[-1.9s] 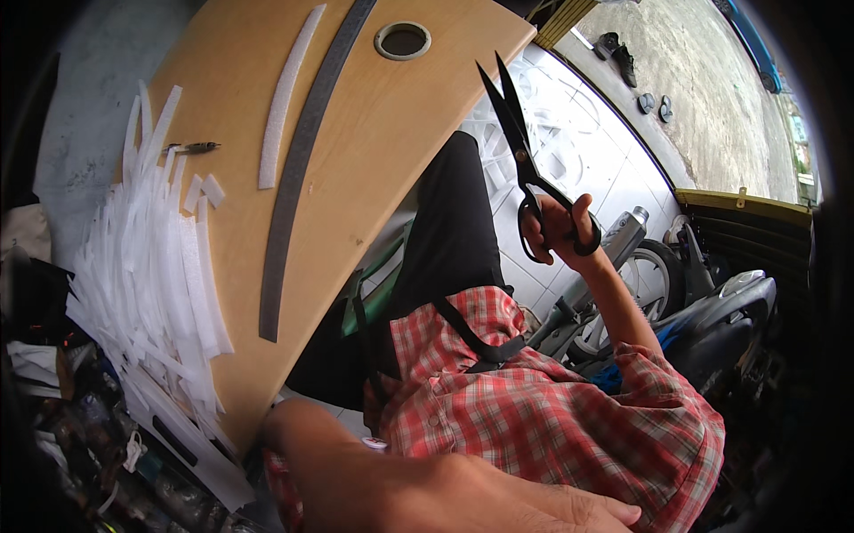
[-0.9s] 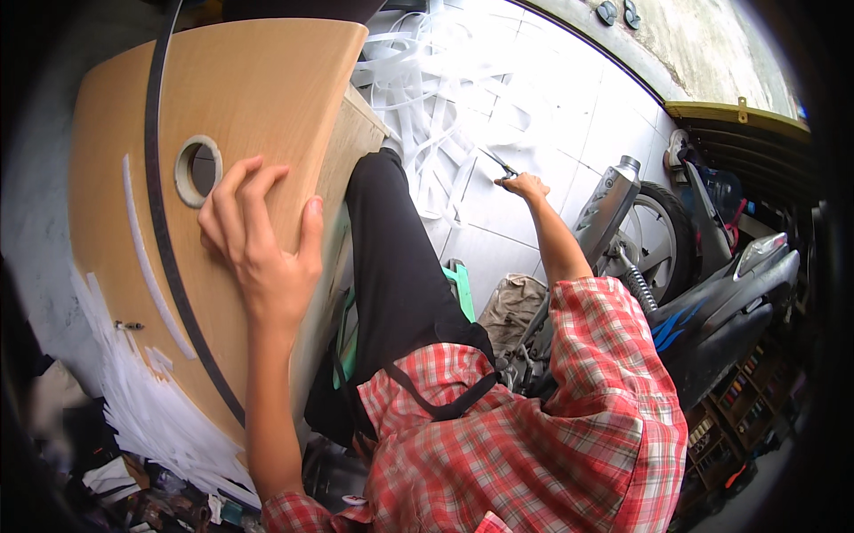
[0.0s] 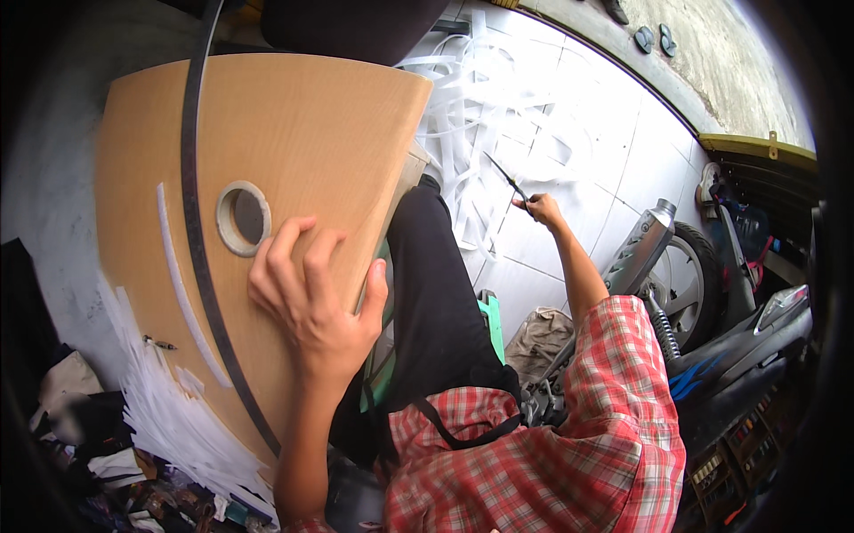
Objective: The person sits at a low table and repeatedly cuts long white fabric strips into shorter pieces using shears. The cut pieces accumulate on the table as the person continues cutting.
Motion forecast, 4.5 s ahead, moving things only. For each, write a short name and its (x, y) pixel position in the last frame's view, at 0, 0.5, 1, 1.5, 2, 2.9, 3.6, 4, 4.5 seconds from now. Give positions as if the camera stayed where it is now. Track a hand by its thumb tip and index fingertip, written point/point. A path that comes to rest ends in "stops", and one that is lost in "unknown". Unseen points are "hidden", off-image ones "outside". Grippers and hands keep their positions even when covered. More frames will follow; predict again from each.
large black shears: (514, 185) (550, 207) (500, 351) (524, 294) hidden (314, 117) outside hidden outside
long white fabric strip: (480, 157) outside outside (150, 462) (57, 306) (150, 501) (122, 416) (97, 272) (169, 312)
left hand: (367, 266)/(334, 235) (438, 260)/(410, 220) (233, 452)/(260, 392) outside/(179, 522) (172, 473)/(189, 467) (201, 488)/(213, 486) (236, 465)/(245, 471) (215, 397)/(227, 398) (243, 396)/(238, 380)
right hand: (510, 201)/(530, 213) (554, 257)/(556, 255) (565, 445)/(512, 356) (667, 390)/(542, 336) unknown

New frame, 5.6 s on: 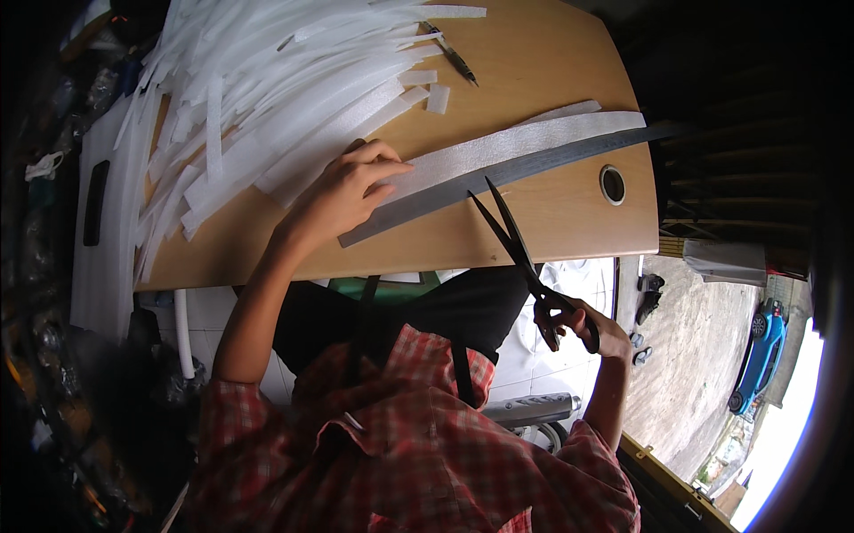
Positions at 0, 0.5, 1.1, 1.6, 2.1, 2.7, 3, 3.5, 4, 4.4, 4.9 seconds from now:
large black shears: (528, 273) (544, 261) (534, 246) (532, 243) (516, 251) (451, 260) (452, 243) (454, 246) (455, 241) (458, 235) (460, 230)
long white fabric strip: (487, 152) (508, 145) (506, 142) (510, 146) (567, 137) stops
short white fabric piece: hidden hidden hidden hidden (428, 155) (405, 116) (410, 116) (412, 117) (422, 126) (429, 131) (436, 136)
left hand: (389, 190)/(408, 169) (444, 181)/(428, 159) (446, 182)/(442, 170) (452, 187)/(448, 171) (429, 163)/(426, 137) (367, 35)/(351, 50) (382, 44)/(368, 56) (383, 50)/(374, 63) (392, 61)/(386, 76) (403, 71)/(403, 89) (403, 79)/(404, 95)
right hand: (565, 316)/(544, 303) (584, 295)/(547, 301) (566, 272)/(553, 294) (550, 270)/(546, 285) (546, 301)/(527, 294) (453, 343)/(474, 314) (448, 328)/(466, 297) (444, 330)/(467, 309) (441, 326)/(463, 303) (442, 320)/(467, 301) (443, 314)/(468, 299)

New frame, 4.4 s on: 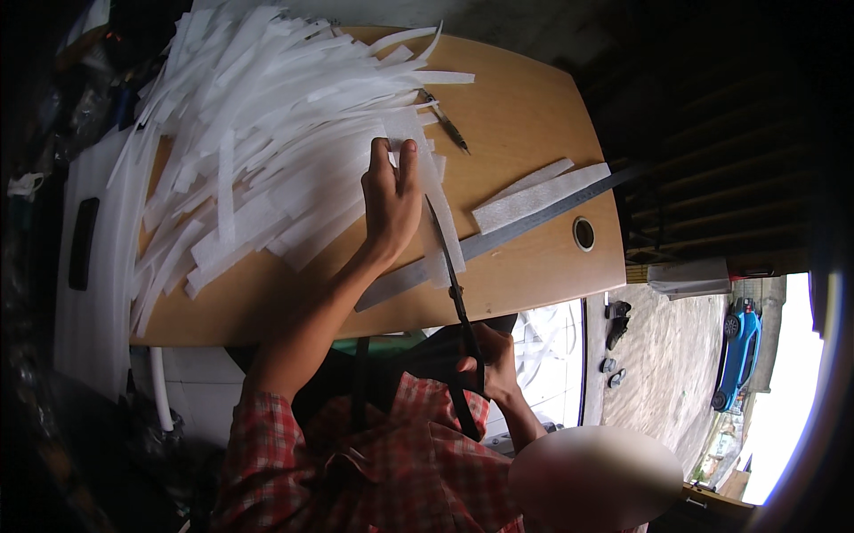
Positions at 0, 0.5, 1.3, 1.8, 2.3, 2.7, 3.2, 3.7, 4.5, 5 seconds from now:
large black shears: (455, 292) (457, 288) (458, 279) (463, 272) (476, 257) (473, 256) (477, 255) (537, 268) stops
short white fabric piece: (432, 200) (439, 204) (444, 204) (456, 214) (463, 224) (465, 226) (450, 240) (462, 227) (465, 200) hidden
left hand: (411, 143)/(407, 159) (412, 151)/(409, 165) (426, 155)/(420, 185) (443, 169)/(438, 192) (449, 173)/(442, 198) (445, 167)/(435, 190) (447, 170)/(430, 196) (447, 177)/(430, 175) (411, 194)/(431, 170) (483, 163)/(480, 151)
right hand: (450, 368)/(464, 350) (450, 363)/(465, 347) (445, 352)/(471, 343) (453, 343)/(469, 338) (491, 328)/(483, 317) (479, 325)/(480, 318) (491, 309)/(484, 308) (545, 305)/(523, 308) (557, 289)/(524, 299) (558, 289)/(525, 296)

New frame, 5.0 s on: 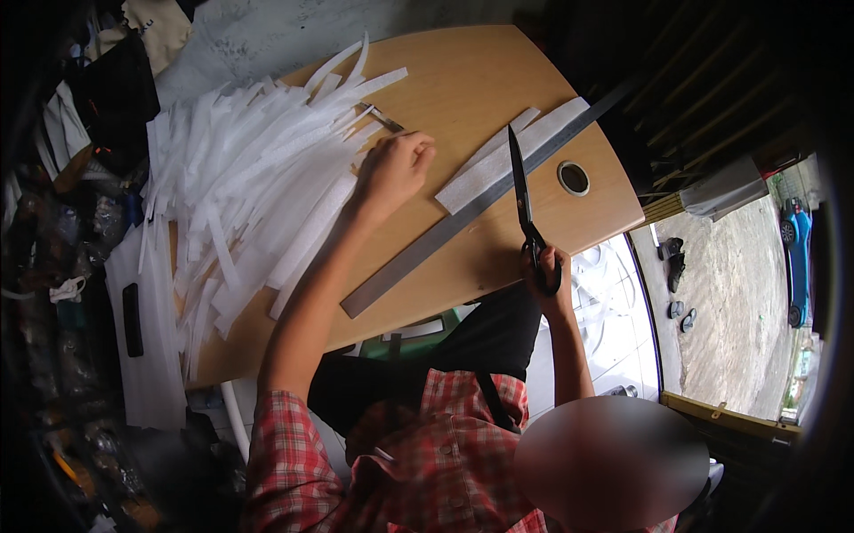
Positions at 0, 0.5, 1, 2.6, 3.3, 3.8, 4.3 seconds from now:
long white fabric strip: (510, 157) (510, 157) (510, 157) (510, 157) (493, 157) (448, 193) (437, 202)
narrow white fabric strip: (491, 145) (493, 141) hidden (307, 255) stops
left hand: (428, 149)/(423, 138) (475, 168)/(462, 155) (480, 182)/(475, 157) (114, 280)/(107, 137) (448, 190)/(432, 180) (363, 255)/(356, 248) (347, 277)/(340, 264)

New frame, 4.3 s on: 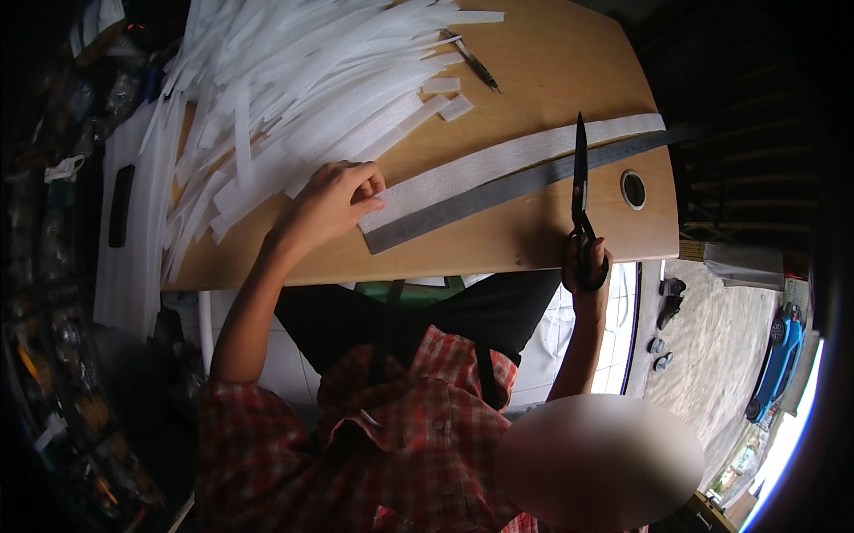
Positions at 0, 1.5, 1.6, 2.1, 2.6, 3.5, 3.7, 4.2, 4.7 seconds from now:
large black shears: (580, 217) (538, 260) (538, 258) (536, 250) (532, 244) (478, 271) (474, 266) stops
long white fabric strip: (507, 159) (520, 151) (515, 152) (517, 158) (584, 136) stops
short white fabric piece: hidden hidden hidden hidden (437, 187) (429, 137) (425, 134) (423, 132) (434, 133)
left hand: (377, 206)/(374, 189) (493, 155)/(484, 152) (497, 157)/(486, 155) (500, 161)/(489, 157) (495, 157)/(480, 157) (380, 53)/(378, 67) (374, 51)/(371, 66) (370, 50)/(364, 65) (390, 58)/(380, 67)
right hand: (603, 239)/(570, 251) (560, 324)/(543, 317) (559, 312)/(540, 306) (559, 290)/(535, 274) (552, 288)/(547, 298) (477, 362)/(498, 334) (473, 352)/(495, 329) (470, 347)/(489, 328) (469, 346)/(494, 329)

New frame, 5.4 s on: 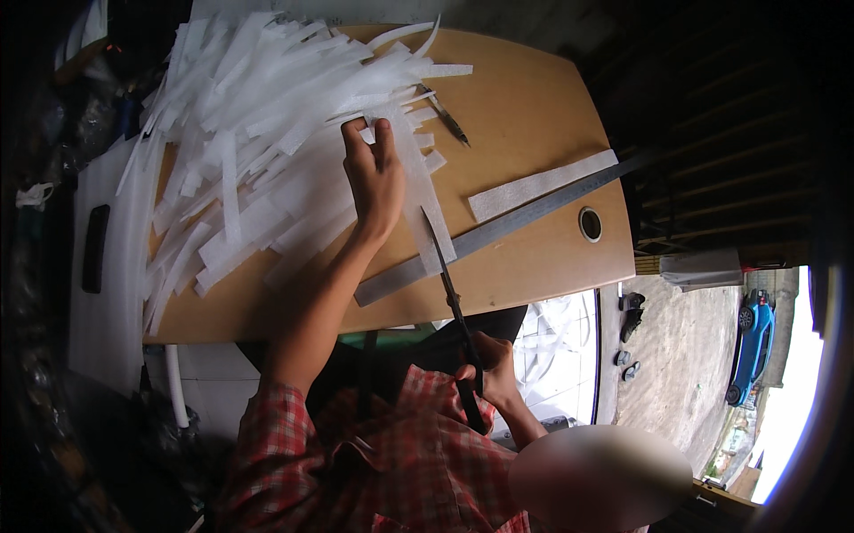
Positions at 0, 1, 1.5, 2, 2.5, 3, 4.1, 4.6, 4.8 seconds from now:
large black shears: (454, 300) (471, 297) (477, 290) (485, 270) (497, 264) (517, 294) (534, 295) stops
short white fabric piece: (419, 193) (457, 201) (468, 208) (478, 224) (468, 229) (433, 218) (447, 236) (345, 25) hidden
left hand: (383, 122)/(374, 130) (436, 151)/(431, 178) (452, 159)/(449, 179) (473, 180)/(464, 202) (475, 182)/(456, 207) (440, 155)/(432, 170) (427, 227)/(441, 216) (300, 70)/(304, 44) (273, 91)/(265, 51)
right hand: (452, 377)/(472, 360) (449, 356)/(474, 344) (457, 344)/(480, 342) (478, 332)/(478, 328) (513, 320)/(493, 311) (532, 344)/(506, 337) (546, 338)/(521, 335) (542, 330)/(519, 329) (541, 333)/(520, 332)

